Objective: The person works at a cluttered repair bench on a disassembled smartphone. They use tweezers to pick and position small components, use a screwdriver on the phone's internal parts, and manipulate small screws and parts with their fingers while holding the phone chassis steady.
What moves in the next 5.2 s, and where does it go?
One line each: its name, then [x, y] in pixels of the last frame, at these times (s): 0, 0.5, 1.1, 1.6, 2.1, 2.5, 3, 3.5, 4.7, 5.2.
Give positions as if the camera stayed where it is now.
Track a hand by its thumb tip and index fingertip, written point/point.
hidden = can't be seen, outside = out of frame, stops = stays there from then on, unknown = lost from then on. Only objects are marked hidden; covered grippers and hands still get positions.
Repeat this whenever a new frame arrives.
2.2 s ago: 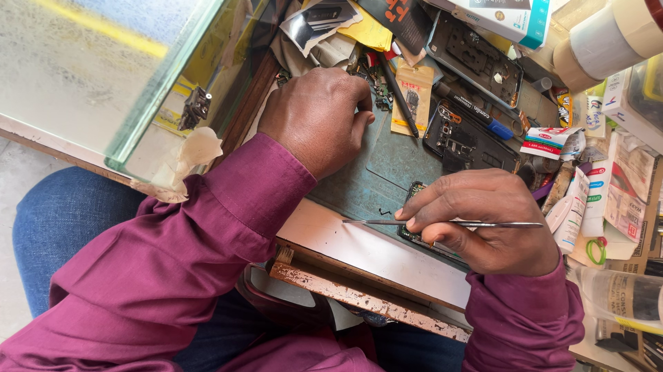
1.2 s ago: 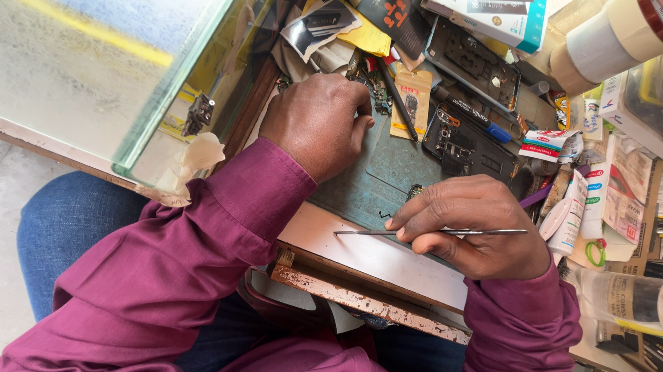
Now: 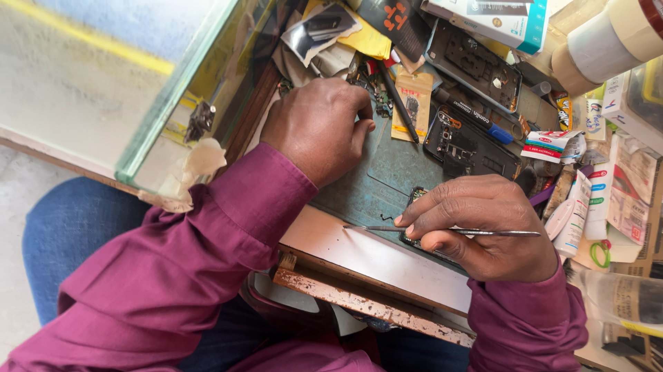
thin metal pry tool: [441, 230] [492, 198] [511, 173] [484, 176] [515, 170] outside [551, 146] [526, 138] [580, 110] [573, 112]
black marker with blue cap: [476, 117] [476, 117] [476, 117] [476, 117] [476, 117] [476, 117] [476, 117] [475, 118] [505, 70] [504, 66]
left hand: [367, 124]/[362, 115] [394, 115]/[382, 98] [430, 152]/[418, 109] [408, 132]/[398, 123] [450, 73]/[460, 79] outside [440, 51]/[440, 44] [420, 96]/[430, 80] [463, 74]/[453, 44] [480, 65]/[464, 37]
right hand: [420, 248]/[416, 232] [482, 192]/[463, 196] [510, 172]/[484, 158] [438, 167]/[443, 149] [471, 140]/[467, 131] [640, 74]/[613, 74] [519, 120]/[525, 116] [494, 141]/[523, 128] [536, 97]/[571, 105] [536, 99]/[564, 97]

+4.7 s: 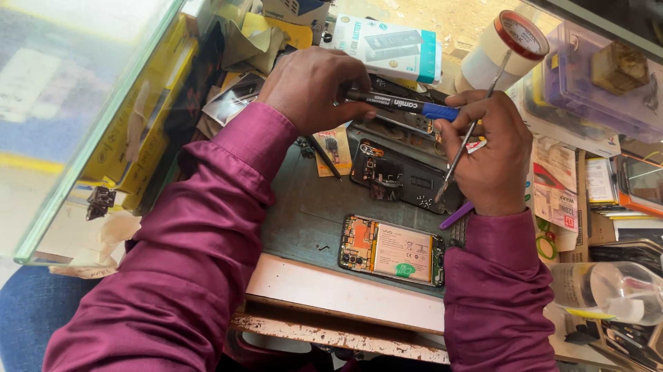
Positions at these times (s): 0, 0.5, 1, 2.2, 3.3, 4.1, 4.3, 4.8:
thin metal pry tool: [472, 127] [469, 129] [461, 132] [448, 146] [452, 151] [453, 153] [466, 120] [477, 143]
black marker with blue cap: [404, 104] [403, 101] [403, 101] [400, 113] [400, 123] [401, 135] stops
left hand: [374, 112]/[361, 89] [383, 104]/[367, 83] [388, 102]/[375, 82] [393, 107]/[375, 86] [379, 85]/[368, 84] [360, 125]/[359, 100] [358, 128]/[358, 108] [359, 129]/[351, 120]
right hand: [438, 122]/[463, 125] [439, 122]/[458, 119] [431, 129]/[447, 124] [425, 135]/[432, 125] [431, 138]/[434, 128] [443, 145]/[448, 130] [457, 121]/[452, 113] [444, 124]/[445, 118]

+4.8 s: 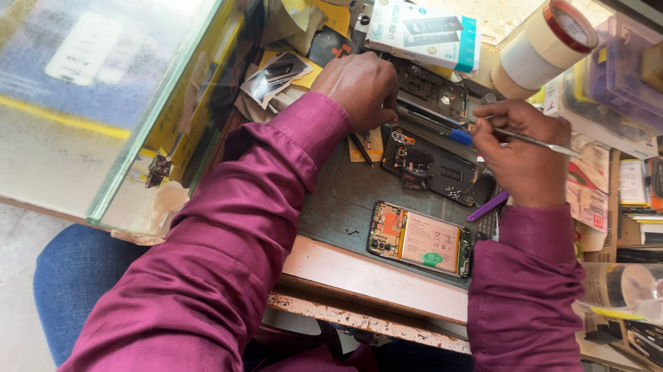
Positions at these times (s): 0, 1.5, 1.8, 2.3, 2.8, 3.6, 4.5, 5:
thin metal pry tool: [515, 136] [502, 147] [497, 145] [536, 144] [524, 141] [504, 138] [497, 141] [481, 143]
left hand: [390, 116]/[383, 107] [385, 119]/[392, 115] [387, 121]/[398, 110] [386, 120]/[398, 111] [395, 121]/[398, 113] [391, 116]/[401, 109] [388, 116]/[397, 112] [380, 113]/[387, 113]
right hand: [481, 114]/[482, 109] [465, 137]/[479, 137] [457, 140]/[473, 137] [523, 97]/[489, 122] [510, 108]/[482, 131] [483, 108]/[468, 128] [472, 115]/[459, 129] [452, 131]/[453, 126]

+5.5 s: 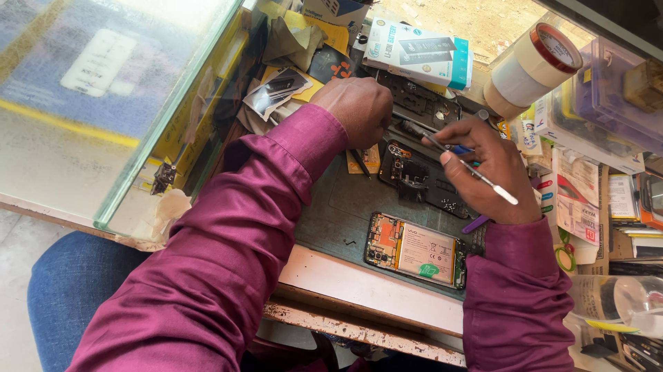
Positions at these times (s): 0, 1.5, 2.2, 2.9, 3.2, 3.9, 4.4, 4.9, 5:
thin metal pry tool: [460, 161] [429, 164] [433, 160] [436, 158] [443, 158] [483, 135] [483, 133] [476, 134] [475, 135]
left hand: [376, 128]/[380, 127] [372, 119]/[383, 118] [371, 123]/[383, 125] [379, 119]/[383, 116] [390, 117]/[390, 115] [441, 122]/[437, 117] [435, 132]/[436, 123] [431, 136]/[430, 130] [431, 137]/[431, 131]
right hand: [444, 153]/[437, 138] [416, 164]/[417, 150] [418, 160]/[419, 147] [421, 158]/[421, 145] [426, 156]/[426, 143] [446, 134]/[456, 123] [449, 133]/[457, 125] [446, 134]/[450, 126] [444, 135]/[450, 127]

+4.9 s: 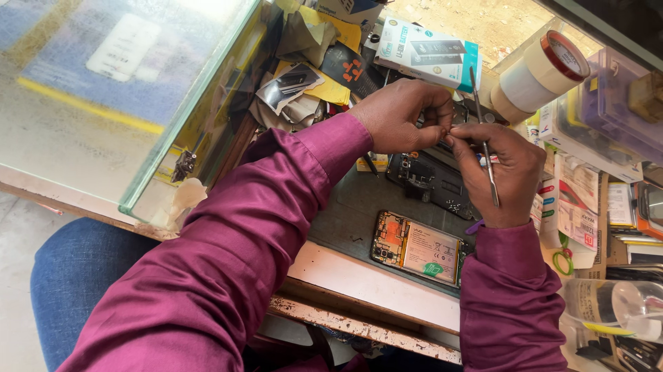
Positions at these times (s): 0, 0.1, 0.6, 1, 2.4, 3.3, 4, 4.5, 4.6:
thin metal pry tool: [484, 136] [483, 137] [481, 138] [481, 140] [474, 141] [466, 151] [566, 133] [494, 151] [493, 141]
left hand: [439, 136]/[438, 131] [439, 138]/[439, 131] [439, 140]/[435, 133] [437, 133]/[433, 129] [435, 136]/[429, 134] [432, 145]/[419, 136] [423, 106]/[420, 104] [417, 95]/[412, 93] [420, 97]/[415, 95]
right hand: [454, 136]/[459, 128] [452, 136]/[459, 128] [453, 137]/[458, 129] [453, 136]/[456, 128] [445, 140]/[452, 131] [441, 145]/[444, 132] [559, 121]/[556, 96] [477, 134]/[470, 109] [482, 132]/[481, 105]

